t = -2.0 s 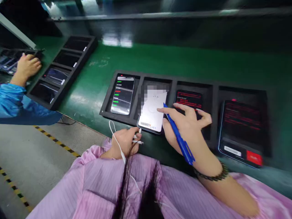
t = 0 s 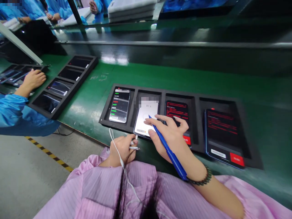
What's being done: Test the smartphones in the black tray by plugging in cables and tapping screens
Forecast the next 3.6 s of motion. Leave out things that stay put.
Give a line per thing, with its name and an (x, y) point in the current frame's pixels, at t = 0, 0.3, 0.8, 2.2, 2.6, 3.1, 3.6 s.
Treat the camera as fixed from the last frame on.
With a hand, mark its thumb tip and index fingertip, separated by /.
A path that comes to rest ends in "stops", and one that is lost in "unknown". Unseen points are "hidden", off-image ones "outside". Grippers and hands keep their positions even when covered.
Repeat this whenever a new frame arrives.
blue pen: (168, 150) (176, 154) (165, 151) (160, 144) (165, 139) (222, 128) (193, 111)
white earphone cable: (121, 162) (123, 164) (123, 165) (130, 170) (135, 179) (160, 180) (168, 184)
smartphone: (146, 117) (146, 117) (146, 117) (146, 118) (147, 110) stops
left hand: (134, 139)/(136, 139) (133, 139)/(136, 138) (133, 139)/(136, 138) (137, 140)/(136, 141) (148, 149)/(143, 156) (163, 148)/(159, 156) (165, 146)/(162, 156)
right hand: (150, 128)/(144, 123) (152, 131)/(143, 126) (147, 131)/(142, 131) (151, 135)/(151, 134) (159, 128)/(159, 128) (203, 122)/(199, 116) (177, 108)/(177, 109)

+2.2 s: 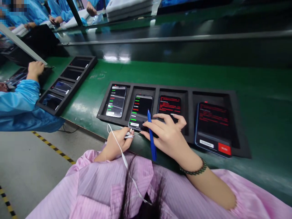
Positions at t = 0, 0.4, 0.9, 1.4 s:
blue pen: (151, 136) (155, 130) (209, 118) (186, 105)
white earphone cable: (124, 159) (127, 166) (152, 169) (159, 173)
smartphone: (141, 113) (142, 105) stops
left hand: (131, 132)/(132, 134) (140, 140)/(137, 147) (156, 140)/(153, 148) (157, 138)/(155, 148)
right hand: (143, 127)/(143, 126) (150, 120)/(150, 120) (190, 113)/(190, 108) (170, 102)/(171, 103)

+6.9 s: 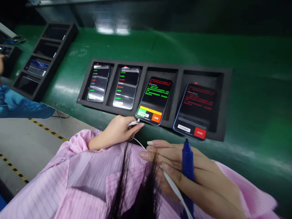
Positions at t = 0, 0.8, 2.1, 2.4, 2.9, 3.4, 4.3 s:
blue pen: hidden (165, 171) (264, 164) outside (196, 155) (176, 141) (206, 151)
white earphone cable: (148, 152) (135, 140) (144, 154) (145, 154) (153, 147) (153, 143) (152, 142)
left hand: (143, 126)/(132, 132) (144, 124)/(130, 130) (138, 121)/(134, 118) (139, 120)/(134, 117) (139, 123)/(142, 112) (140, 126)/(143, 113) (139, 125)/(142, 114)

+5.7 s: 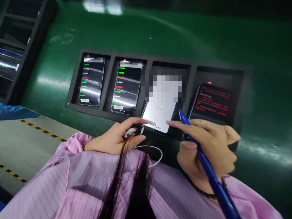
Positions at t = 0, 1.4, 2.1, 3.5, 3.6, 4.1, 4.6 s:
blue pen: hidden (192, 139) (176, 149) (172, 140) (171, 141) (160, 146) (188, 162)
white earphone cable: (159, 159) (157, 168) (156, 171) (157, 166) (158, 166) (151, 169) (153, 172)
left hand: (143, 139)/(147, 124) (144, 140)/(139, 136) (146, 141)/(132, 140) (145, 142)/(130, 142) (145, 142)/(132, 142) (145, 143)/(137, 142) (145, 138)/(129, 141)

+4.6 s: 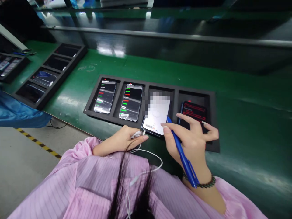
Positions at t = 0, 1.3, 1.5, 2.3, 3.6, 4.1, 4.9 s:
blue pen: (182, 155) (224, 116) (217, 117) (212, 120) (250, 212) outside (183, 206)
white earphone cable: (156, 168) (176, 202) (179, 198) (183, 191) (191, 190) (180, 203) (147, 197)
left hand: (148, 138)/(134, 143) (179, 152)/(176, 161) (181, 150)/(177, 159) (181, 149)/(175, 158) (170, 150)/(167, 155) (78, 125)/(90, 126) (132, 214)/outside
right hand: (164, 126)/(162, 128) (208, 102)/(203, 101) (203, 104)/(198, 101) (202, 108)/(193, 107) outside/(204, 201) outside outside/(142, 195)

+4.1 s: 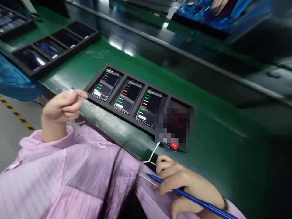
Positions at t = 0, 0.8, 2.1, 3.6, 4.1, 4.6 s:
blue pen: (192, 198) (149, 178) (171, 158) (239, 144) (252, 164) (209, 161)
white earphone cable: (148, 170) (122, 170) (146, 154) hidden hidden (142, 152)
left hand: (78, 97)/(90, 99) (108, 179)/(115, 194) (132, 153)/(124, 157) unknown
right hand: outside/(161, 200) (125, 189)/(119, 169) (150, 151)/(146, 152) (239, 121)/(205, 124) (237, 135)/(207, 132) (186, 143)/(178, 133)

